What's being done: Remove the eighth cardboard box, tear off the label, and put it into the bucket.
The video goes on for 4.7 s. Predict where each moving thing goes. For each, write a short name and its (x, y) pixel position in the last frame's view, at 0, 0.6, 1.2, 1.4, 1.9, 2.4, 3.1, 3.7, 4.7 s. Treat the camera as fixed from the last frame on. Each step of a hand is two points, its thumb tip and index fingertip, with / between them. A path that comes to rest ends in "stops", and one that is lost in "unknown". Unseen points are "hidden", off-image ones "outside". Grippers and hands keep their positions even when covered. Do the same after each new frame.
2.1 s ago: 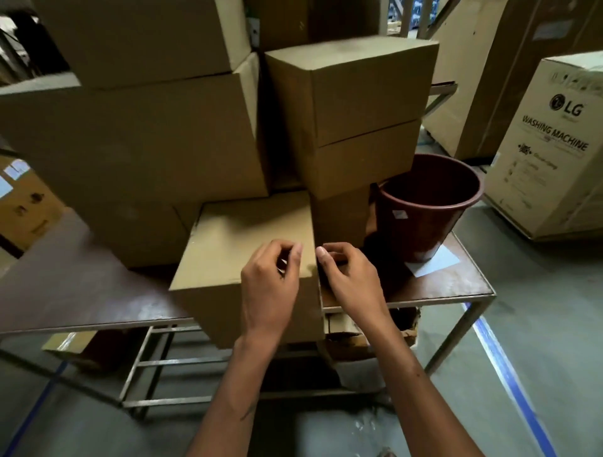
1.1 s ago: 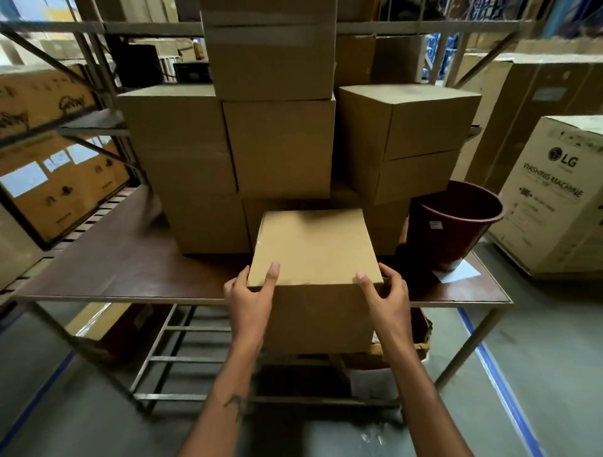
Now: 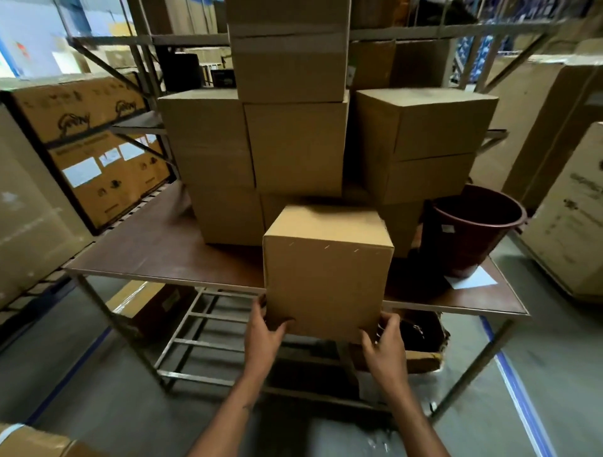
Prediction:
plain brown cardboard box with torn label marks: (327, 271) (335, 265) (341, 261) (341, 264) (329, 266) (355, 273) (355, 268) (347, 272) (347, 274)
left hand: (295, 322)/(268, 293) (298, 291)/(283, 280) (293, 244)/(284, 255) (285, 250)/(280, 258) (269, 261)/(266, 262) (282, 316)/(291, 314) (322, 259)/(307, 243) (320, 283)/(300, 250) (307, 326)/(307, 313)
right hand: (360, 329)/(375, 312) (379, 284)/(390, 276) (379, 262)/(397, 260) (366, 272)/(406, 257) (355, 275)/(396, 243) (325, 286)/(324, 247) (352, 273)/(357, 254) (376, 278)/(393, 264) (330, 299)/(309, 258)

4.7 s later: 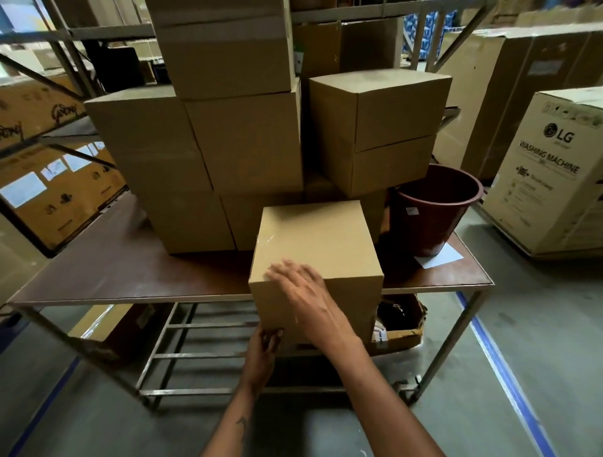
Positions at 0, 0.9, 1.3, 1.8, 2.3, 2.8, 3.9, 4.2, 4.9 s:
plain brown cardboard box with torn label marks: (316, 271) (319, 277) (314, 264) (301, 276) (296, 277) (238, 275) outside outside (58, 25)
left hand: (282, 329)/(280, 316) (267, 274)/(259, 277) (280, 306)/(259, 287) (275, 333)/(254, 305) (272, 325)/(248, 302) (219, 326)/(187, 306) outside outside (35, 73)/outside
right hand: (300, 300)/(271, 262) (356, 271)/(376, 262) (350, 298)/(379, 267) (342, 321)/(358, 285) (337, 318)/(354, 288) (290, 310)/(318, 258) (128, 162)/(135, 66) (87, 113)/(91, 21) (121, 82)/(116, 4)

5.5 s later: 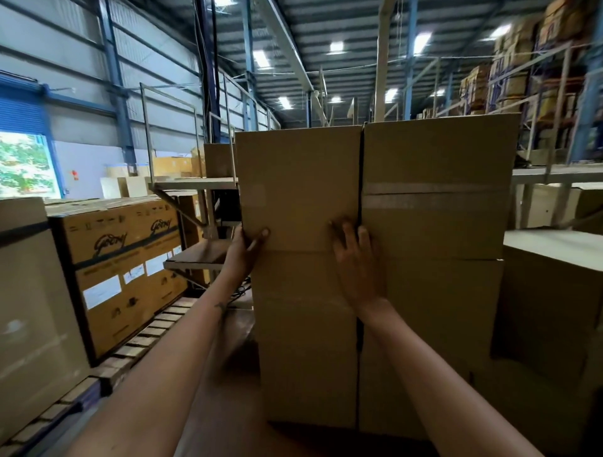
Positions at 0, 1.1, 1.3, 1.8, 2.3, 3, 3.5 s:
brown cardboard box with taped centre seam: (554, 306) (554, 306) (554, 306) (554, 306) (556, 299) (517, 298) (525, 301)
left hand: (271, 228)/(255, 220) (422, 308)/(401, 271) (473, 326)/(459, 288) (592, 351)/(549, 308) (533, 331)/(504, 304) (523, 354)/(488, 324) (555, 364)/(505, 325)
right hand: (349, 248)/(339, 221) (447, 302)/(460, 269) (488, 314)/(506, 280) outside outside outside outside

